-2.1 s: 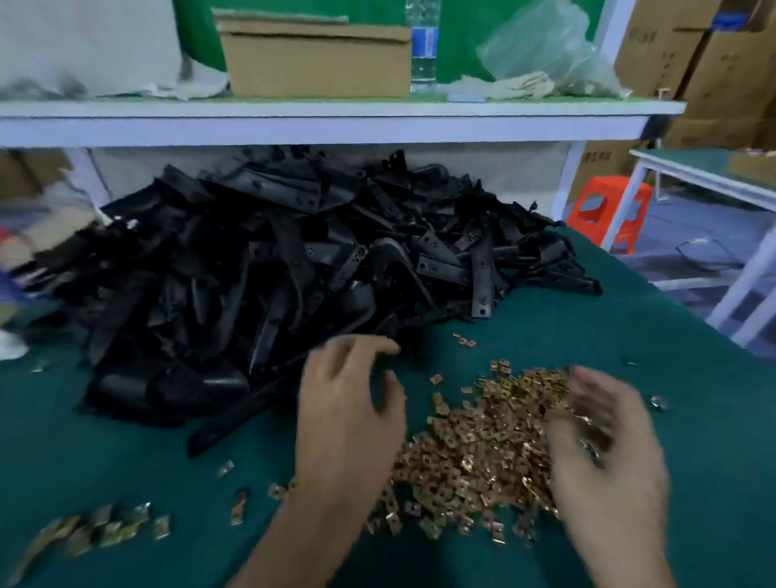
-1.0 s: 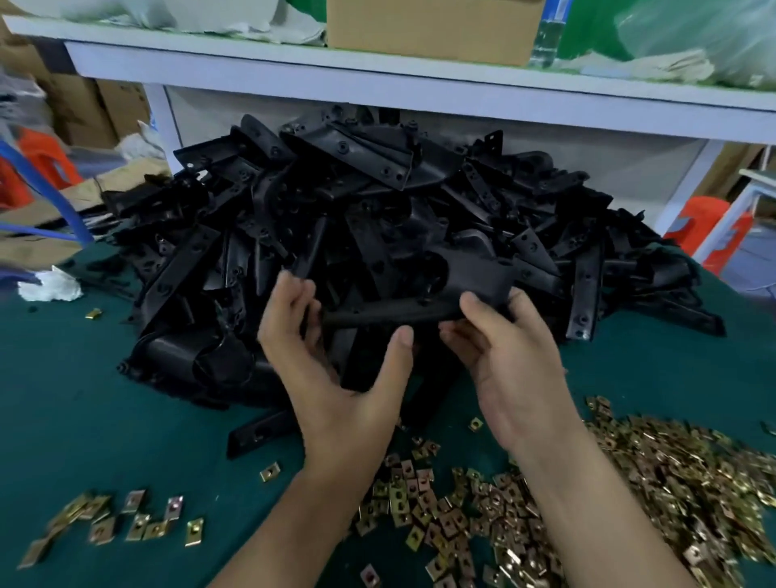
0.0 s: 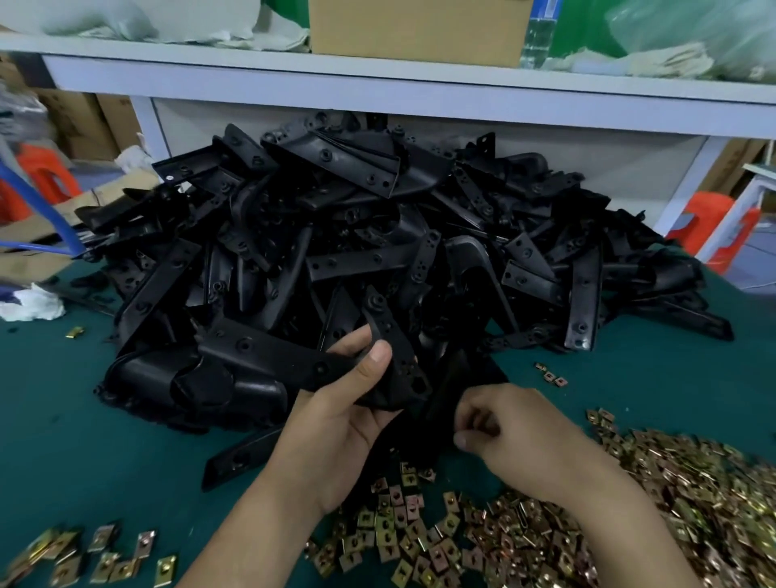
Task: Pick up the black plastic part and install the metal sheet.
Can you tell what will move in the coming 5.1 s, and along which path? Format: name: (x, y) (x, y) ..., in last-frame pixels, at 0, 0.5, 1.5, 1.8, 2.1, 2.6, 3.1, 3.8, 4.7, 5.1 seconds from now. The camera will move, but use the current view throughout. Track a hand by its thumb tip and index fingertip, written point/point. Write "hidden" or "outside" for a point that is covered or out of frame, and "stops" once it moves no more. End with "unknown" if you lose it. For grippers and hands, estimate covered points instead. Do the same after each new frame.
black plastic angled part: (321, 367) (346, 368) (346, 365) (344, 364) (347, 369) (329, 359) stops
small brass metal clip: hidden hidden (434, 362) (432, 363) (433, 367) (403, 357) (393, 340) stops
small brass metal clip: hidden hidden hidden hidden hidden hidden hidden (422, 409) (423, 380) (417, 380)
left hand: (383, 349)/(384, 327) (401, 365)/(422, 344) (403, 377)/(422, 356) (407, 379)/(417, 358) (416, 386)/(426, 372) (397, 377)/(364, 375) (378, 358)/(346, 372) (373, 357)/(346, 365) (386, 367)/(348, 375) (386, 368)/(348, 375)
right hand: (452, 435)/(457, 440) (449, 370)/(429, 344) (438, 364)/(413, 373) (442, 362)/(419, 369) (437, 365)/(418, 387) (437, 374)/(418, 391) (390, 476)/(375, 454) (423, 403)/(405, 401) (426, 398)/(420, 358) (423, 386)/(411, 339)

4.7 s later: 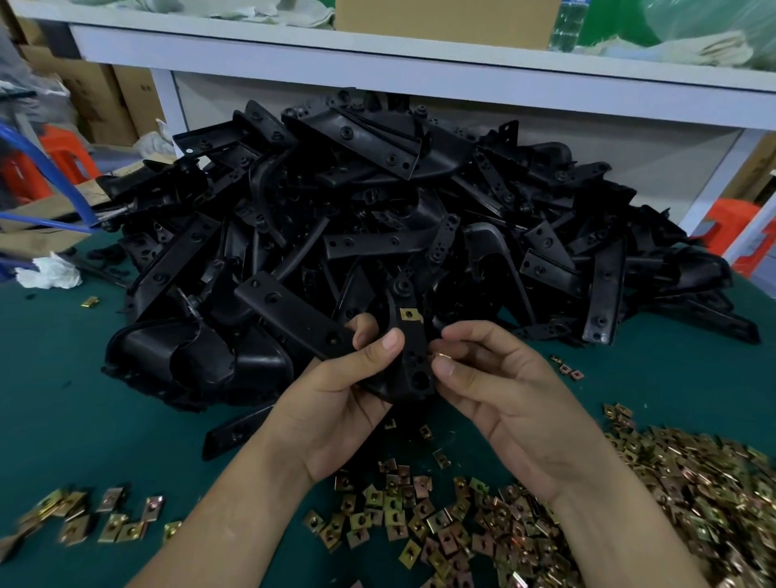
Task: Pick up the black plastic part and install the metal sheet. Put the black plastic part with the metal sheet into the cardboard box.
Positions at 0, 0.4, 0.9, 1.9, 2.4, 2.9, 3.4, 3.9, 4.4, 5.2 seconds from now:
black plastic angled part: (339, 341) (338, 342) (355, 352) (341, 342) (339, 340) (343, 342) (343, 349) (750, 539) hidden hidden
small brass metal clip: (411, 315) (412, 316) (431, 352) (409, 324) (407, 316) (419, 324) (423, 322) outside hidden hidden
small brass metal clip: (441, 356) (434, 357) (434, 399) (425, 374) (422, 363) (418, 373) (436, 365) hidden hidden hidden
left hand: (405, 341)/(363, 349) (404, 342)/(363, 349) (423, 378)/(376, 364) (397, 348)/(362, 351) (399, 342)/(358, 352) (412, 350)/(370, 356) (419, 349)/(394, 357) (713, 509)/(649, 391) outside outside
right hand: (445, 373)/(439, 334) (441, 362)/(430, 316) (433, 415)/(421, 370) (433, 384)/(418, 360) (418, 370)/(433, 349) (421, 376)/(419, 333) (405, 372)/(419, 315) outside unknown

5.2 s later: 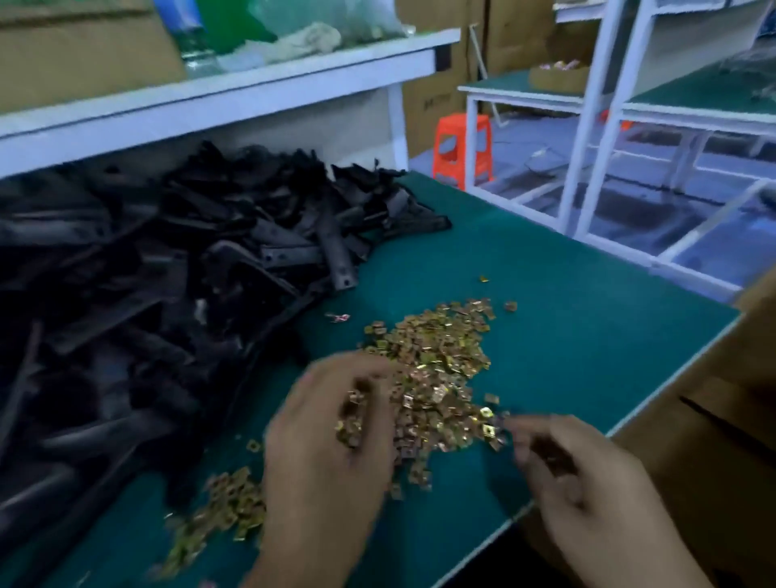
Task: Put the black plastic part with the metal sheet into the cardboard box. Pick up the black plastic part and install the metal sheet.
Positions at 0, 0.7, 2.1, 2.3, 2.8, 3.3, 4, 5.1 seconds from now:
black plastic angled part: hidden (200, 392) (115, 432) (125, 427) (119, 427) (141, 437) (124, 440) (138, 447)
small brass metal clip: hidden hidden hidden (189, 494) (179, 376) (171, 388) hidden hidden
left hand: (379, 383)/(396, 368) (186, 415)/(156, 392) (36, 411)/(66, 390) (97, 400)/(58, 392) (92, 396)/(70, 403) (127, 397)/(87, 387) (134, 398)/(80, 389) (141, 401)/(116, 385)
right hand: (515, 467)/(493, 444) (225, 369)/(225, 346) (198, 479)/(183, 473) (186, 496)/(188, 485) (184, 381)/(170, 382) (173, 389)/(161, 378) (155, 397)/(138, 384) (165, 407)/(159, 416)

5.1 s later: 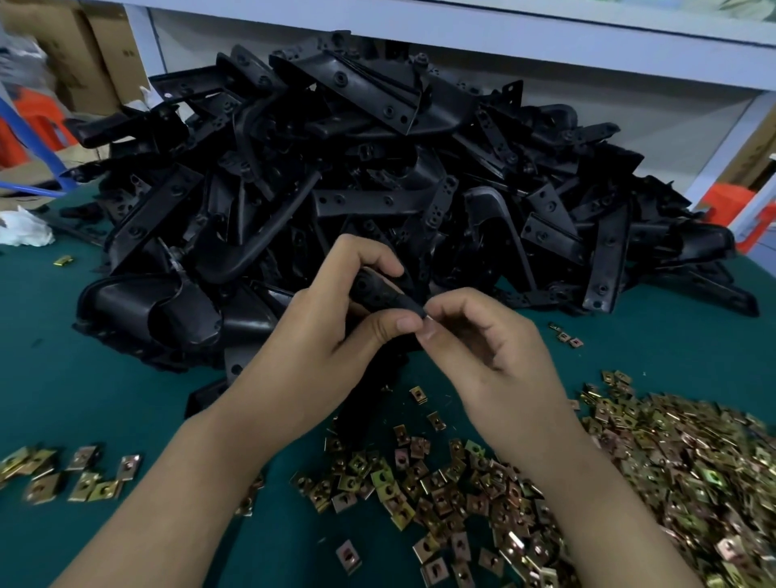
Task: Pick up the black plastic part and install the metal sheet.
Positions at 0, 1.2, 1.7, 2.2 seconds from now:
black plastic angled part: (386, 355) (381, 337) (399, 360) (399, 380)
small brass metal clip: hidden (424, 317) (451, 364) (451, 394)
left hand: (417, 307)/(400, 274) (401, 295)/(377, 267) (423, 326)/(429, 255) (432, 345)/(442, 271)
right hand: (415, 326)/(410, 333) (436, 348)/(431, 349) (454, 297)/(440, 304) (449, 302)/(439, 341)

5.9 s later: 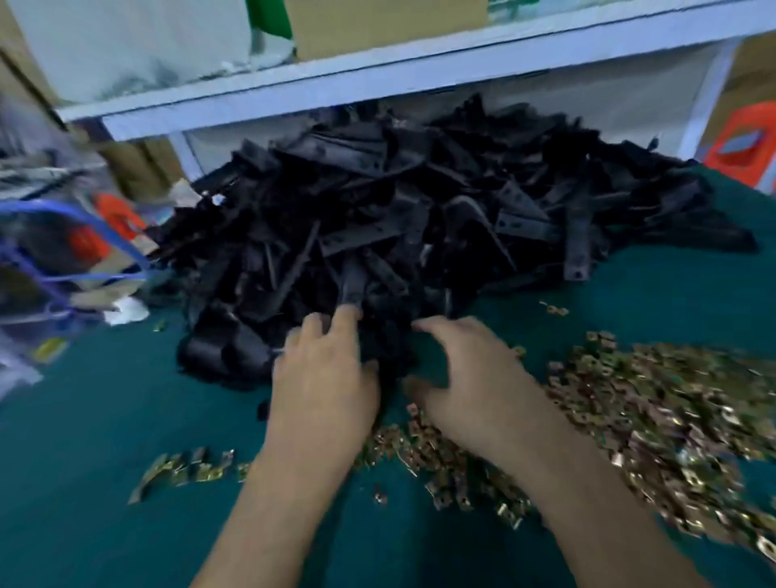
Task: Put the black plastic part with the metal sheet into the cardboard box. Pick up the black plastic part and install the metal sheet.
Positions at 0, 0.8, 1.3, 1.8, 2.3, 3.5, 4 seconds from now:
black plastic angled part: (382, 358) (404, 260) (384, 292) (383, 350) (382, 358) (381, 354) (397, 375)
small brass metal clip: hidden hidden hidden (423, 412) (430, 371) (455, 293) (450, 297)
left hand: (378, 356)/(370, 308) (381, 285)/(373, 276) (400, 295)/(394, 313) (409, 321)/(419, 310) (413, 310)/(402, 275) (416, 306)/(411, 302) (436, 341)/(436, 334)
right hand: (406, 368)/(413, 309) (462, 245)/(460, 238) (506, 272)/(486, 278) (415, 410)/(420, 403) (427, 365)/(421, 367) (462, 303)/(460, 289) (455, 301)/(449, 289)

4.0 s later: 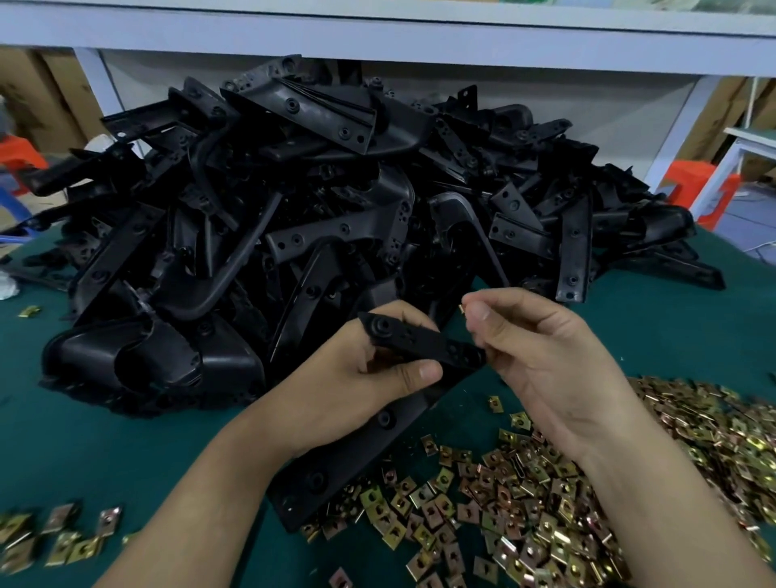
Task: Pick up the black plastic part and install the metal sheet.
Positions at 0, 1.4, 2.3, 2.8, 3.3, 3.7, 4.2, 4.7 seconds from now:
black plastic angled part: (388, 415) (392, 423) (391, 420) (390, 430) (389, 432) (392, 414) (387, 399) (388, 400)
small brass metal clip: (463, 309) (466, 341) (466, 342) (464, 361) (466, 363) (461, 346) (437, 324) (442, 325)
left hand: (432, 364)/(431, 355) (443, 373)/(446, 365) (439, 372)/(435, 370) (442, 389)/(440, 387) (441, 388)/(431, 387) (440, 364)/(426, 354) (418, 340)/(418, 337) (416, 340)/(402, 331)
right hand: (474, 316)/(459, 298) (462, 342)/(463, 329) (469, 331)/(463, 341) (465, 351)/(438, 349) (469, 359)/(449, 356) (467, 340)/(444, 332) (486, 364)/(450, 312) (492, 321)/(486, 305)

